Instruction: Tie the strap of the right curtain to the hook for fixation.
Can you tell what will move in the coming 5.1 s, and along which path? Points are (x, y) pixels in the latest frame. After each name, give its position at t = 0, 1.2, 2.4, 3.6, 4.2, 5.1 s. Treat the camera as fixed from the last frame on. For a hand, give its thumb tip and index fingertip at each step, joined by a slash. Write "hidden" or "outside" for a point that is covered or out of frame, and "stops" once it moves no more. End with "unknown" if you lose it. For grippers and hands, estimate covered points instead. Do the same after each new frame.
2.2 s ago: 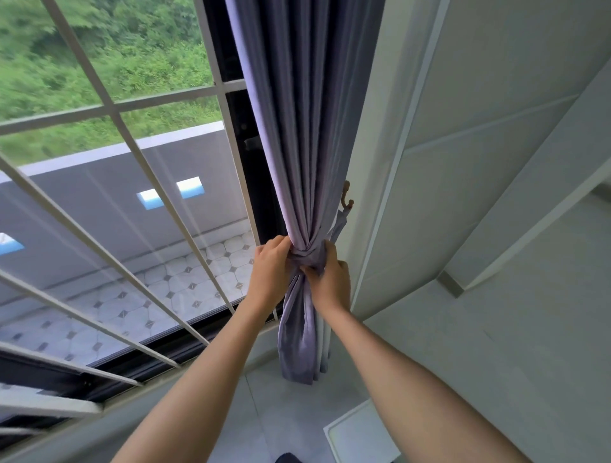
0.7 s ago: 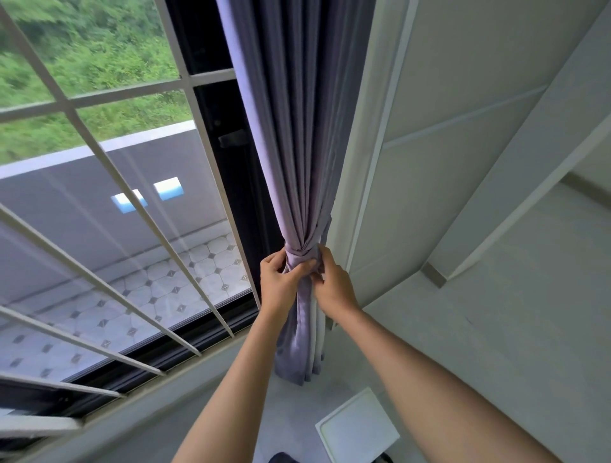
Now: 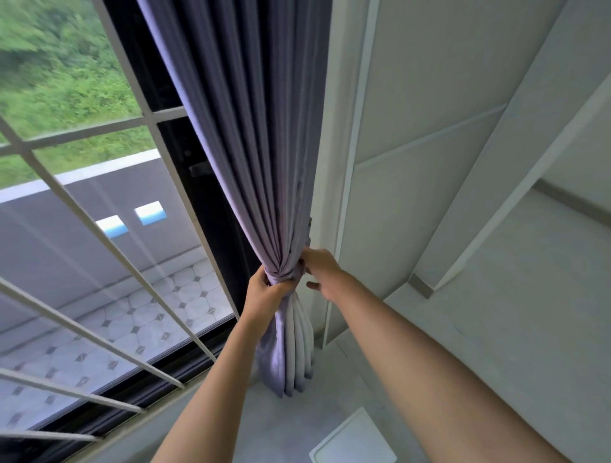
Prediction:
purple pleated curtain: (267, 181) (264, 170) (256, 182) (250, 188) (265, 197) (255, 189)
left hand: (295, 284)/(291, 267) (302, 289)/(286, 269) (296, 291)/(274, 288) (273, 311)/(266, 298) (292, 327)/(285, 332) (251, 316)/(254, 320)
right hand: (294, 250)/(293, 262) (293, 249)/(298, 244) (313, 224)/(309, 209) (287, 303)/(290, 296) (301, 300)/(295, 306) (289, 303)/(293, 313)

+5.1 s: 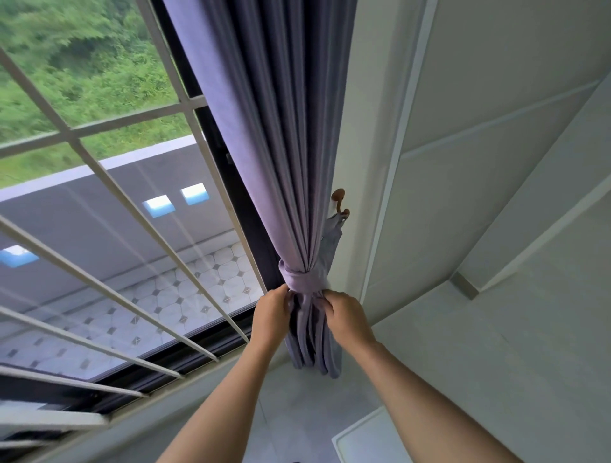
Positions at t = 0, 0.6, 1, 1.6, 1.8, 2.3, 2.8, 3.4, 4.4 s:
purple pleated curtain: (291, 177) (293, 157) (282, 150) (304, 174) (312, 181) (307, 166) (300, 164) (291, 155) (281, 106)
purple fabric tieback strap: (308, 278) (314, 274) (307, 268) (312, 279) (312, 279) (311, 271) (321, 275) (320, 270) (317, 286)
left hand: (280, 304)/(283, 309) (297, 248)/(291, 260) (289, 258)/(282, 266) (292, 298)/(291, 307) (299, 297)/(296, 307) (291, 251)/(296, 262) (291, 259)/(292, 268) (288, 261)/(301, 269) (35, 392)/(60, 371)
right hand: (319, 296)/(322, 306) (321, 246)/(321, 249) (310, 278)/(314, 278) (316, 297)/(317, 293) (321, 298)/(323, 299) (332, 268)/(330, 275) (330, 270)/(332, 279) (321, 253)/(320, 273) (83, 379)/(109, 356)

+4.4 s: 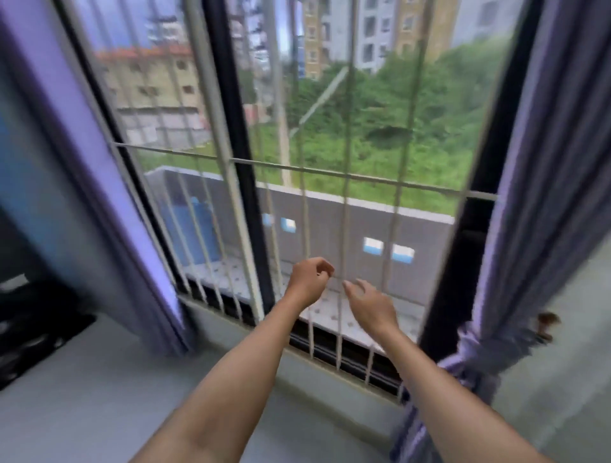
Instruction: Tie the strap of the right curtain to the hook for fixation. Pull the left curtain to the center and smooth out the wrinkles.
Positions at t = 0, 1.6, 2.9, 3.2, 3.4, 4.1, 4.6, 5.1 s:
purple pleated curtain: (95, 191) (95, 191) (91, 143) (81, 146) (74, 147) (61, 140) (70, 136) (64, 138)
left hand: (325, 274)/(335, 275) outside (66, 153)/(72, 144) (57, 155)/(65, 145) (50, 153)/(62, 146) (49, 154)/(60, 151) (47, 153)/(60, 151) (35, 151)/(56, 150)
right hand: (345, 282)/(349, 287) outside (83, 183)/(94, 179) (75, 187)/(86, 174) (70, 189)/(78, 173) (34, 139)/(41, 128) (74, 171)/(82, 156) (60, 189)/(69, 180)

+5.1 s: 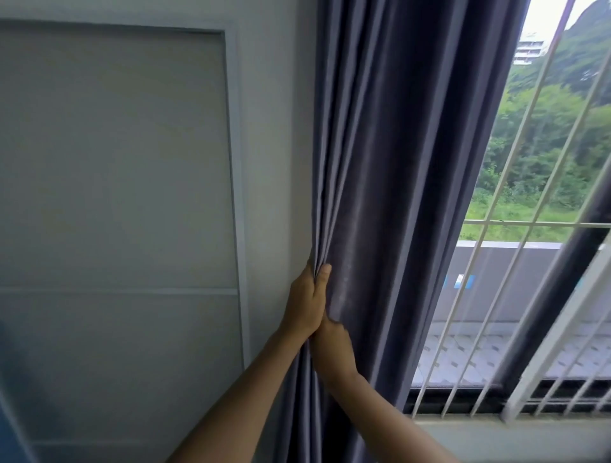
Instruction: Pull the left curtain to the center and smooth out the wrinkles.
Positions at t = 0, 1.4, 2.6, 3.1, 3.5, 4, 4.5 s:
left hand: (326, 262)/(324, 249) (328, 264)/(327, 258) (318, 278)/(322, 290) (325, 269)/(322, 277) (324, 270)/(324, 283) (333, 272)/(336, 285) (328, 274)/(326, 286)
right hand: (317, 328)/(311, 303) (330, 337)/(328, 294) (330, 327)/(332, 292) (336, 321)/(334, 288) (394, 248)/(407, 225) (331, 316)/(328, 299) (406, 232)/(431, 200)

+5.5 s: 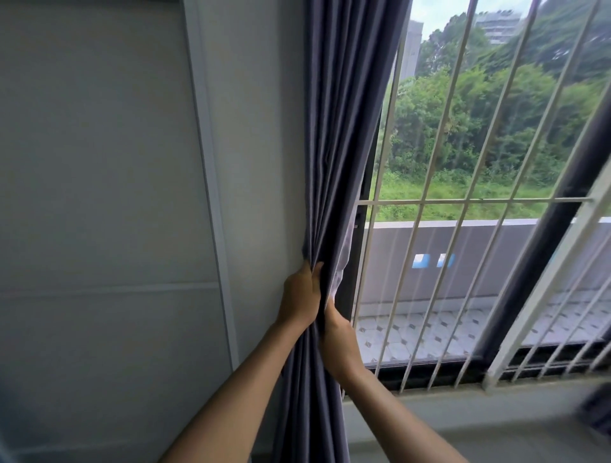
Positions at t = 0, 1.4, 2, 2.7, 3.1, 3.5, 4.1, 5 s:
purple pleated curtain: (332, 210) (356, 233) (358, 239) (365, 255) (384, 253) (384, 257) (360, 263) (354, 266)
left hand: (319, 260)/(318, 259) (371, 297)/(362, 291) (371, 291)/(370, 289) (356, 308)/(350, 291) (368, 311)/(366, 287) (372, 308)/(368, 303) (364, 319)/(363, 325) (365, 320)/(359, 331)
right hand: (322, 316)/(317, 292) (358, 319)/(349, 308) (369, 333)/(365, 296) (386, 338)/(374, 330) (405, 347)/(393, 342) (399, 339)/(390, 324) (378, 345)/(388, 306) (374, 337)/(367, 300)

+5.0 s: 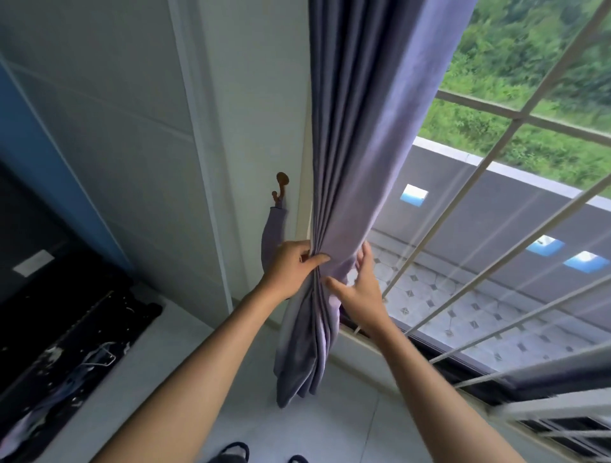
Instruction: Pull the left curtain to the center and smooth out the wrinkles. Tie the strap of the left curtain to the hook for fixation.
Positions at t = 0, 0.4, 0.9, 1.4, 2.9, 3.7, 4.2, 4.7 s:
purple pleated curtain: (353, 186) (343, 182) (333, 184) (344, 182) (354, 172) (365, 161) (346, 135) (342, 138)
purple fabric tieback strap: (272, 243) (272, 243) (272, 243) (272, 243) (272, 243) (265, 241) (269, 262) (315, 279)
left hand: (326, 256)/(313, 264) (317, 254)/(311, 260) (302, 252)/(299, 258) (303, 254)/(302, 263) (308, 259)/(309, 266) (267, 245)/(262, 258) (280, 271)/(281, 285) (319, 275)/(330, 291)
right hand: (324, 280)/(348, 236) (318, 257)/(332, 240) (321, 268)/(320, 260) (322, 262)/(323, 262) (320, 233)/(328, 241) (321, 221)/(328, 236) (308, 228)/(310, 243) (298, 233)/(310, 240)

